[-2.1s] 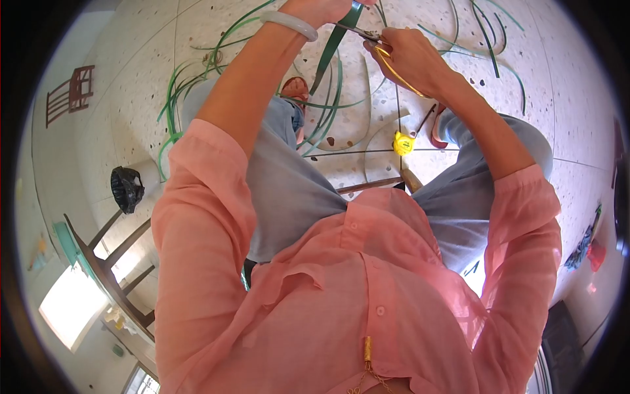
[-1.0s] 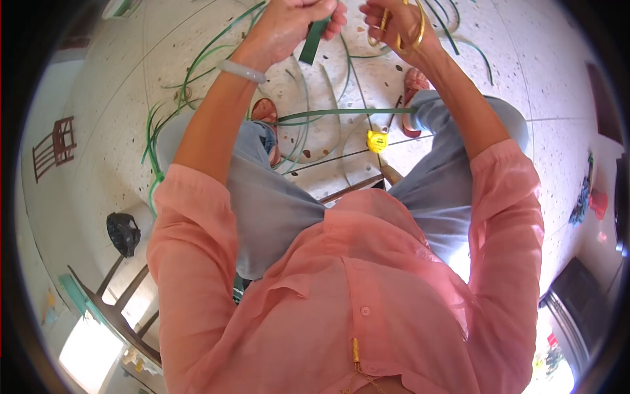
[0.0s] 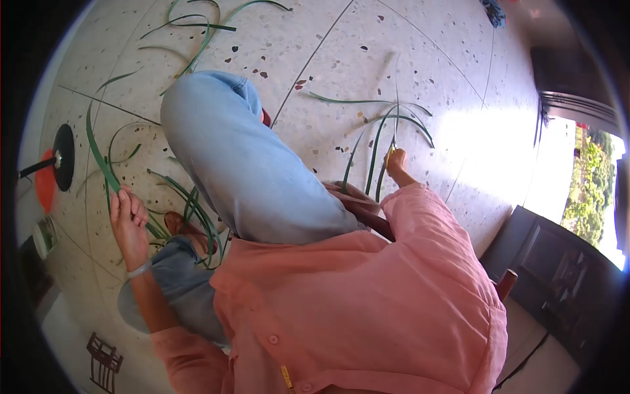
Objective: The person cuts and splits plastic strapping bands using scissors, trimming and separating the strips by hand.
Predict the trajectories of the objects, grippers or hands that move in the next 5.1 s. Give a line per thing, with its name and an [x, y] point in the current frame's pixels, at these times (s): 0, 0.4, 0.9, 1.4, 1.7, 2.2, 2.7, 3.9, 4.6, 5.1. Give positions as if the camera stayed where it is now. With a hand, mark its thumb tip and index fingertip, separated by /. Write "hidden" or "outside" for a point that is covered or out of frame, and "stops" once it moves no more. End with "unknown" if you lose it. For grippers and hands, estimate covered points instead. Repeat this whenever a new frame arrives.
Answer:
gold-handled scissors: [393, 146] [370, 91] [152, 35] [147, 81] [137, 88] [125, 98] [131, 97] [134, 99] [129, 102] [129, 104]
dark green strapping strip: [98, 153] [124, 116] [133, 157] [157, 170] [149, 173] [134, 161] [148, 175] [153, 174] [144, 167] [146, 171]
left hand: [121, 190]/[129, 188] [143, 178]/[154, 180] [152, 215]/[155, 212] [357, 393]/[330, 361] outside/[336, 371] outside/[360, 375] outside/[337, 382] outside/[329, 392] outside/[344, 363] outside/[344, 322]
right hand: [385, 152]/[388, 156] [355, 82]/[354, 94] [115, 78]/[123, 93] [140, 110]/[144, 118] [144, 126]/[145, 123] [144, 131]/[135, 114] [144, 144]/[147, 136] [146, 135]/[145, 129] [148, 137]/[142, 126] [149, 138]/[141, 131]

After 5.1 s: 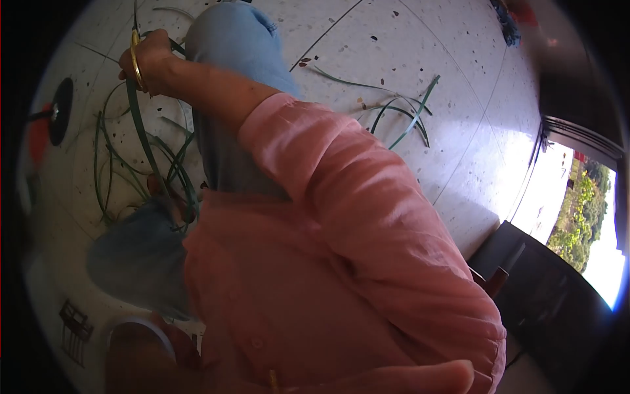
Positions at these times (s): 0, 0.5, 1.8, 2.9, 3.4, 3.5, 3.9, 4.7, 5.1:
gold-handled scissors: [135, 44] [114, 54] [115, 56] [148, 38] [142, 10] [139, 4] outside hidden [63, 83]
dark green strapping strip: [136, 113] [117, 115] [115, 168] [180, 61] [151, 81] [148, 81] [126, 78] [90, 34] [56, 106]
green strapping strip: hidden hidden [154, 339] [208, 295] [174, 388] outside outside [73, 57] hidden
left hand: outside/[326, 185] [226, 198]/[223, 205] [136, 293]/[143, 289] [201, 274]/[205, 275] [139, 389]/[141, 384] outside unknown
right hand: [146, 81]/[140, 73] [110, 77]/[118, 76] [98, 58]/[98, 62] [140, 39]/[138, 39] [126, 11]/[127, 9] [125, 3]/[125, 1] unknown

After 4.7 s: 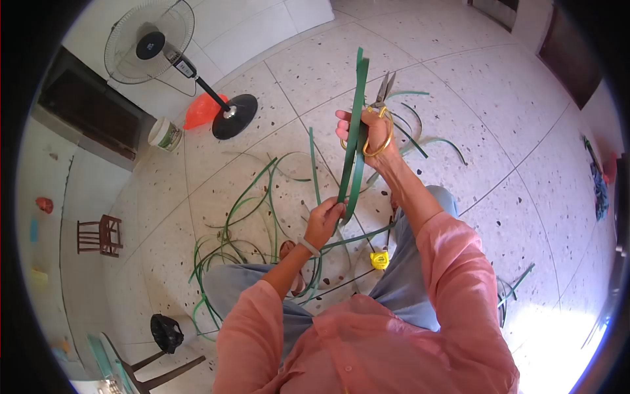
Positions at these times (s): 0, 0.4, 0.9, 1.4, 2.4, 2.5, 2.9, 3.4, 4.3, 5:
gold-handled scissors: [379, 113] [330, 155] [306, 187] [298, 181] [336, 124] [335, 124] [339, 126] [381, 107] [400, 112] [361, 124]
dark green strapping strip: [360, 138] [313, 162] [297, 187] [285, 183] [300, 166] [301, 165] [306, 171] [325, 172] [325, 166] [317, 175]
green strapping strip: [349, 148] [287, 130] [266, 182] [246, 167] [295, 164] [296, 163] [300, 169] [317, 172] [309, 179] [303, 187]
left hand: [341, 206]/[346, 201] [286, 172]/[301, 162] [278, 166]/[283, 168] [259, 151]/[269, 153] [301, 175]/[311, 180] [302, 176]/[312, 182] [305, 178]/[313, 187] [313, 193]/[315, 207] [302, 192]/[295, 211] [308, 189]/[308, 203]
right hand: [359, 113]/[351, 111] [316, 162]/[314, 169] [295, 192]/[297, 197] [284, 189]/[292, 206] [311, 132]/[309, 135] [310, 135]/[309, 135] [312, 141]/[313, 137] [357, 104]/[364, 109] [382, 96]/[378, 99] [341, 115]/[345, 120]

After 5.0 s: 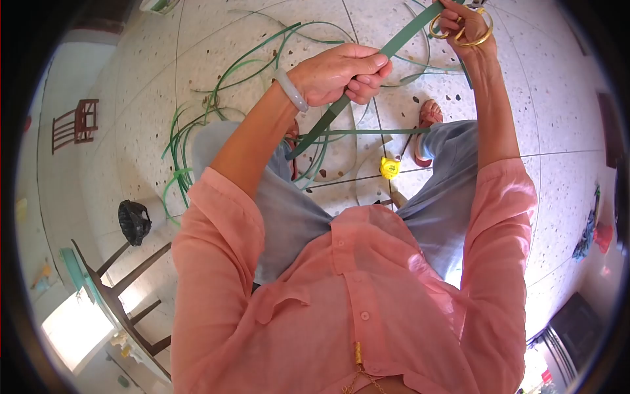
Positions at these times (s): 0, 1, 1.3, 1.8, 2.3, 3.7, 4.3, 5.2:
gold-handled scissors: [468, 22] [362, 101] [365, 100] [370, 104] [370, 101] [412, 64] [558, 159] [503, 250]
dark green strapping strip: [394, 45] [340, 45] [343, 44] [347, 50] [351, 55] [371, 66] [559, 147] [509, 244]
green strapping strip: [389, 49] [336, 60] [338, 61] [343, 66] [347, 70] [376, 66] [557, 146] [522, 236]
curved green strapping strip: hidden hidden hidden hidden hidden [336, 136] [344, 95] [385, 96]
left hand: [387, 57]/[379, 76] [355, 22]/[356, 35] [358, 21]/[359, 35] unknown
right hand: outside/[450, 5] [343, 114]/[381, 115] [345, 114]/[382, 112] [366, 108]/[382, 114] [364, 105]/[382, 108] [387, 60]/[385, 72] [551, 145]/[549, 156] [501, 243]/[497, 248]

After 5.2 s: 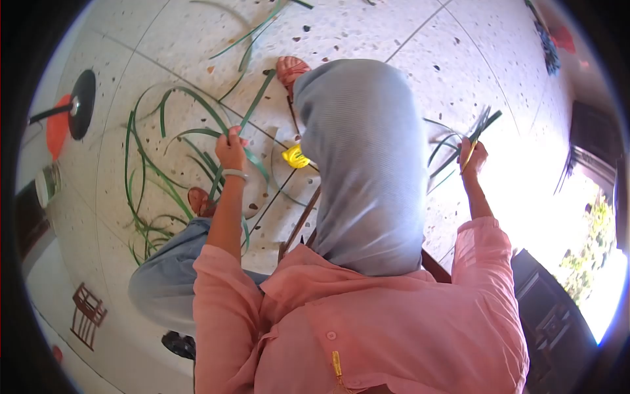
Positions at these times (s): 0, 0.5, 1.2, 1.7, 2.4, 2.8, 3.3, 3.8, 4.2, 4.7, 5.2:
gold-handled scissors: [472, 146] [558, 157] [471, 216] [459, 210] [489, 182] [566, 172] [177, 267] [66, 134] [67, 147] outside outside
dark green strapping strip: [474, 134] [559, 152] [479, 196] [469, 189] [498, 177] [550, 42] [110, 259] [76, 187] [99, 187] [136, 147] [146, 123]
green strapping strip: [480, 130] [582, 192] [482, 247] stops
curved green strapping strip: [219, 120] [527, 73] [579, 185] hidden [81, 274] [88, 317] [99, 320] [73, 243] [79, 229] [109, 216] [113, 172]
left hand: [234, 129]/[240, 131] [489, 69]/[463, 66] [537, 122]/[532, 104] [47, 254]/[31, 206] [92, 274]/[91, 250] [90, 279]/[89, 264] [71, 266]/[79, 243] [120, 239]/[131, 228] [154, 228]/[174, 225] [161, 249]/[182, 257] [178, 248]/[187, 255]
right hand: [464, 139]/[463, 148] [552, 149]/[546, 153] [475, 225]/[475, 225] [460, 219]/[459, 218] [477, 187]/[475, 193] [440, 158]/[412, 174] [178, 267]/[180, 265] [53, 155]/[73, 159] [65, 179]/[79, 171] outside outside

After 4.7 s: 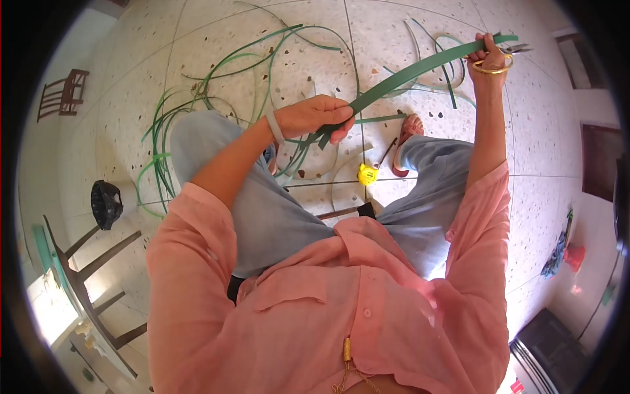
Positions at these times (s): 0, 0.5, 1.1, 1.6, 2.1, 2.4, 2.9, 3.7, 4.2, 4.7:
gold-handled scissors: [500, 55] [511, 73] [557, 103] [564, 121] [537, 110] [522, 117] [516, 117] [393, 85] [392, 92] [382, 170]
dark green strapping strip: [413, 71] [435, 78] [471, 93] [474, 107] [416, 109] [390, 122] [391, 117] [330, 6] [336, 14] [290, 65]
curved green strapping strip: [413, 71] [435, 78] [471, 93] [474, 107] [416, 109] [390, 122] [391, 117] [333, 6] [334, 16] [290, 65]
left hand: [353, 112]/[346, 132] [327, 125]/[317, 137] [302, 145]/[291, 155] [303, 150]/[290, 162] [304, 142]/[291, 153] [314, 149]/[303, 157] [318, 148]/[307, 154] [348, 28]/[346, 30] [356, 26]/[361, 35] [239, 2]/[252, 6]
right hand: [485, 35]/[483, 34] [503, 53]/[498, 55] [555, 83]/[545, 80] [564, 101]/[552, 101] [537, 90]/[530, 90] [515, 101]/[511, 104] [513, 101]/[507, 104] [375, 75]/[364, 96] [367, 92]/[370, 104] [363, 164]/[371, 169]

